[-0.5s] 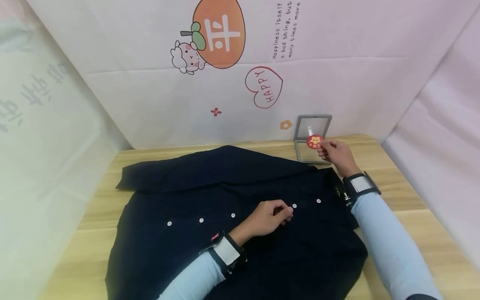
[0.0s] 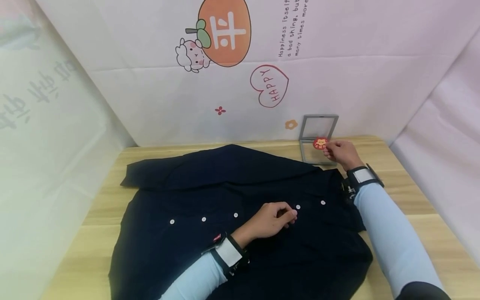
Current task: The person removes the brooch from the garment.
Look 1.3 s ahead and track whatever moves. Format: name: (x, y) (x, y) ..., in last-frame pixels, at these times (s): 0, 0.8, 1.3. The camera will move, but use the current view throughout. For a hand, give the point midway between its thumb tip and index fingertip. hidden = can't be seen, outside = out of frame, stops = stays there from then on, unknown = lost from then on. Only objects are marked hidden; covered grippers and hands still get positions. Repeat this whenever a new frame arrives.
right hand: (331, 144) (327, 155) (328, 154)

